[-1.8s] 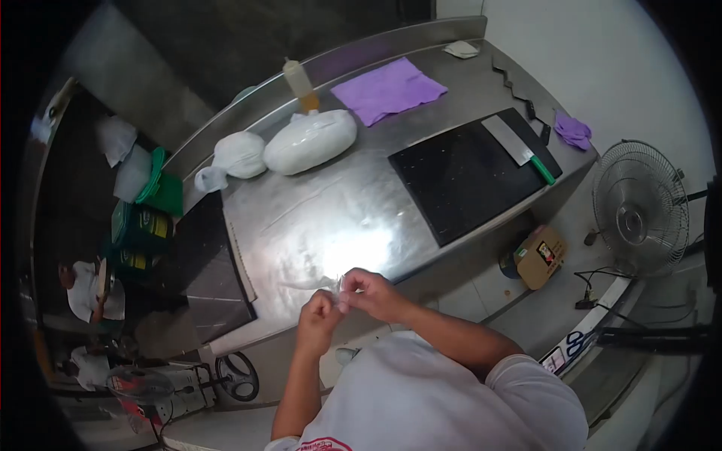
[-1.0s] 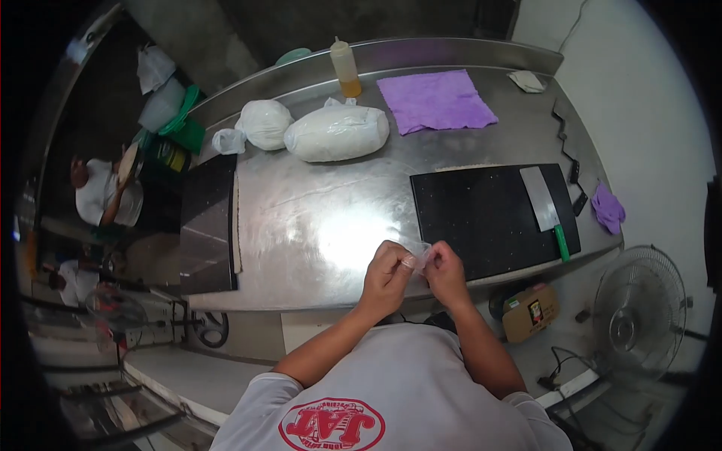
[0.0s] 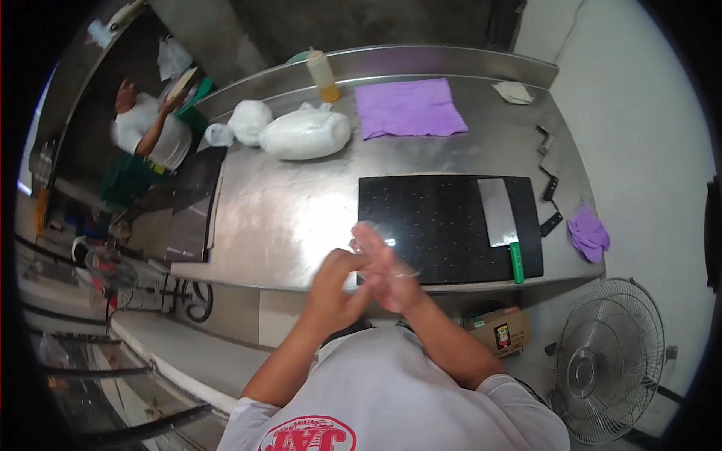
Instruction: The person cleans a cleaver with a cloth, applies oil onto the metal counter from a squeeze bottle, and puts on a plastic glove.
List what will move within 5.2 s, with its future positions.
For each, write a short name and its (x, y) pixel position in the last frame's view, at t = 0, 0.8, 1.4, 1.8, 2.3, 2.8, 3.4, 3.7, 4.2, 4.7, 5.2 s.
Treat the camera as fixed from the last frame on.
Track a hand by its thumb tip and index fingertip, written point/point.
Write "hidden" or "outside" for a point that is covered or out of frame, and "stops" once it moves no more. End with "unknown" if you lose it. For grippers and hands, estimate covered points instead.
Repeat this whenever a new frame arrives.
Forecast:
clear plastic glove: (384, 268) (376, 230) (348, 232) (338, 205) (347, 173) (313, 211) (297, 311) (301, 331) (301, 337) (287, 335) (284, 328)
left hand: (368, 275)/(367, 262) (373, 279)/(373, 277) (329, 279)/(330, 271) (298, 254)/(304, 245) (270, 143)/(267, 134) (269, 193)/(272, 194) (274, 297)/(280, 315) (278, 313)/(292, 321) (282, 320)/(294, 327) (272, 320)/(284, 327) (268, 317)/(281, 321)
right hand: (376, 258)/(357, 232) (366, 216)/(357, 203) (349, 202)/(340, 192) (323, 182)/(327, 179) (326, 153)/(337, 154) (295, 189)/(306, 185) (283, 299)/(274, 285) (280, 318)/(270, 305) (277, 323)/(270, 311) (264, 321)/(259, 313) (262, 316)/(258, 309)

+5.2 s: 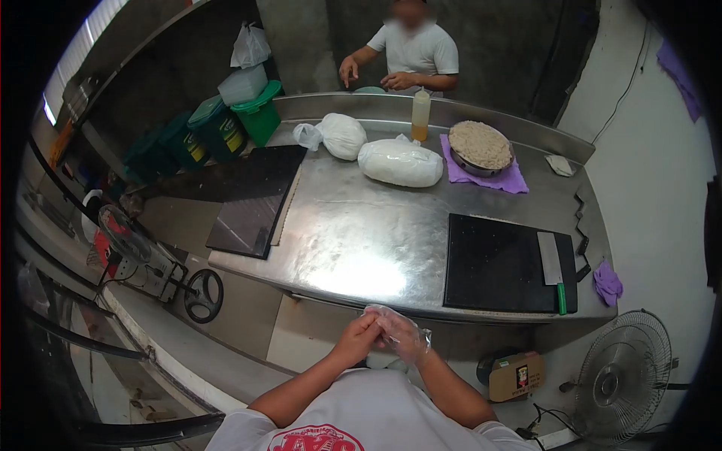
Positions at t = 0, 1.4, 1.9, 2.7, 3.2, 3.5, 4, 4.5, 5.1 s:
clear plastic glove: (400, 333) (355, 333) (202, 391) (308, 295) (377, 291) (374, 293) (386, 297) (400, 298) (355, 273)
left hand: (380, 321)/(389, 327) (338, 319)/(347, 325) (229, 381)/(211, 375) (326, 318)/(311, 302) (378, 313)/(374, 290) (375, 315)/(370, 288) (379, 315)/(375, 287) (393, 315)/(392, 288) (347, 287)/(325, 246)
right hand: (381, 318)/(366, 313) (337, 318)/(319, 310) (213, 423)/(173, 395) (282, 288)/(265, 283) (364, 268)/(344, 267) (361, 269)/(340, 269) (366, 273)/(344, 274) (384, 269)/(361, 269) (335, 243)/(315, 239)

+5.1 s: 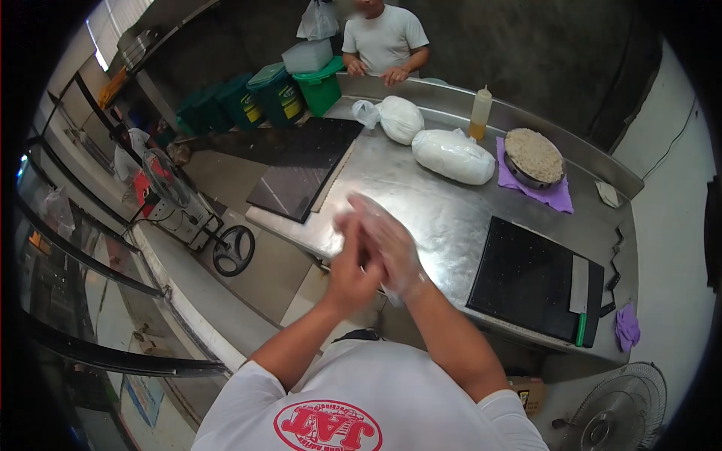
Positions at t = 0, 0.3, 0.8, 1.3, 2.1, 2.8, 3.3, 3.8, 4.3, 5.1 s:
clear plastic glove: (388, 246) (368, 231) (374, 239) (379, 244) (410, 249) (580, 312) (551, 318) (552, 307) (559, 311) (549, 307)
left hand: (377, 259)/(364, 214) (359, 235)/(348, 202) (366, 243)/(357, 213) (373, 246)/(370, 224) (407, 250)/(407, 231) (536, 328)/(560, 303) (486, 351)/(527, 315) (493, 341)/(529, 308) (507, 347)/(539, 315) (504, 346)/(532, 317)
right hand: (375, 211)/(355, 205) (342, 206)/(335, 214) (350, 216)/(344, 211) (357, 219)/(353, 211) (400, 223)/(386, 222) (594, 289)/(614, 273) (573, 288)/(591, 282) (573, 280)/(590, 273) (577, 282)/(593, 276) (564, 281)/(581, 271)

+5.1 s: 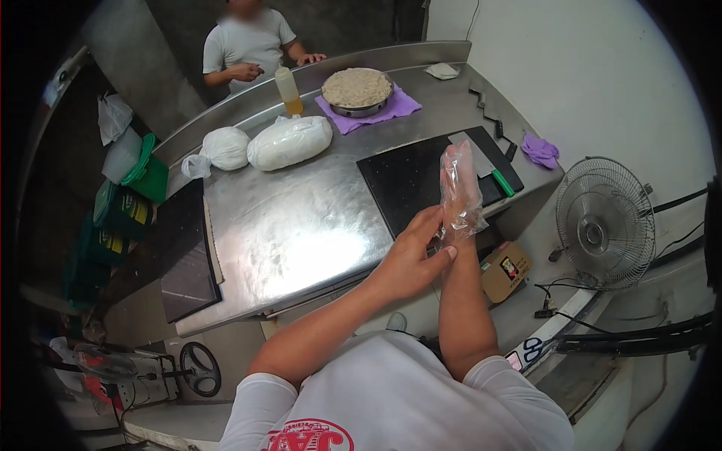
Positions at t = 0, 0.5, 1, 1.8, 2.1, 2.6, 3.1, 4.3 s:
clear plastic glove: (460, 191) (459, 194) (460, 194) (450, 194) (384, 209) (282, 256) (280, 262) (282, 271)
left hand: (452, 250)/(452, 210) (451, 253)/(451, 214) (452, 253)/(452, 216) (443, 253)/(442, 215) (377, 262)/(378, 233) (263, 289)/(256, 265) (271, 286)/(265, 263) (271, 289)/(267, 276)
right hand: (454, 162)/(463, 144) (454, 167)/(462, 148) (449, 169)/(462, 148) (437, 169)/(450, 148) (355, 197)/(358, 171) (256, 269)/(262, 239) (264, 272)/(267, 257) (267, 280)/(272, 270)

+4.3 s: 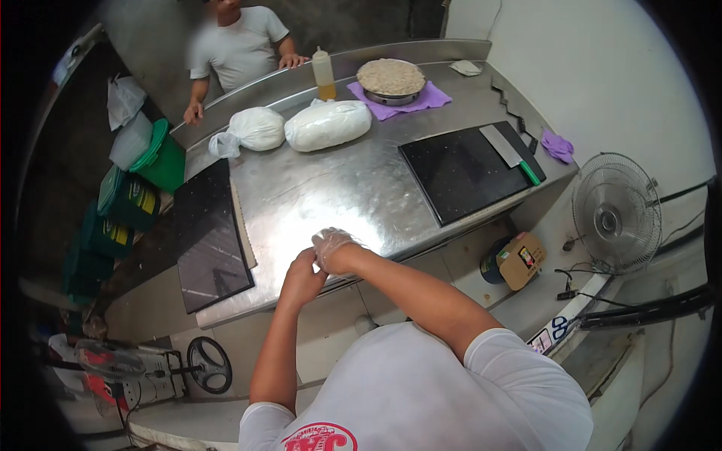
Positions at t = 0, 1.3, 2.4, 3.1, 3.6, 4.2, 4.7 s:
clear plastic glove: (334, 249) (338, 254) (352, 244) (475, 204) (527, 164) (527, 155) (519, 158)
left hand: (326, 267)/(319, 255) (330, 270)/(325, 256) (339, 260)/(335, 233) (451, 242)/(453, 223) (462, 225)/(457, 203) (470, 220)/(461, 194) (455, 223)/(447, 201)
right hand: (319, 259)/(321, 249) (328, 262)/(325, 250) (336, 245)/(329, 224) (456, 198)/(464, 180) (514, 154)/(523, 150) (515, 147)/(520, 151) (506, 148)/(517, 152)

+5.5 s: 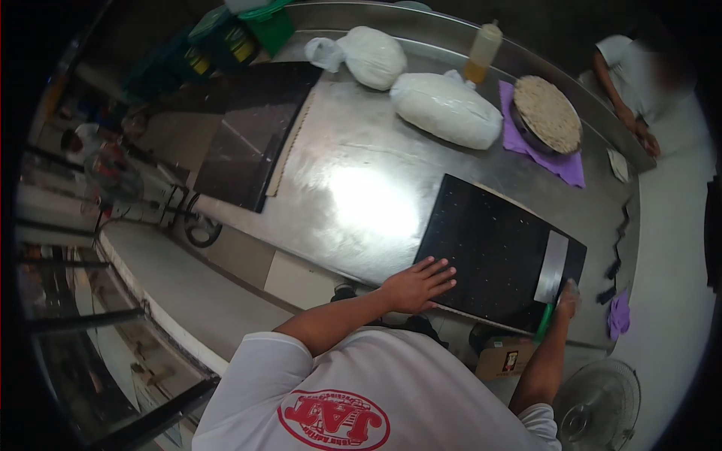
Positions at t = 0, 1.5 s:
black cutting board: (501, 256) (346, 218)
clear plastic glove: (569, 297) (251, 200)
left hand: (437, 306)/(453, 280) (196, 189)/(198, 180)
right hand: (567, 278)/(573, 290) (239, 192)/(254, 173)

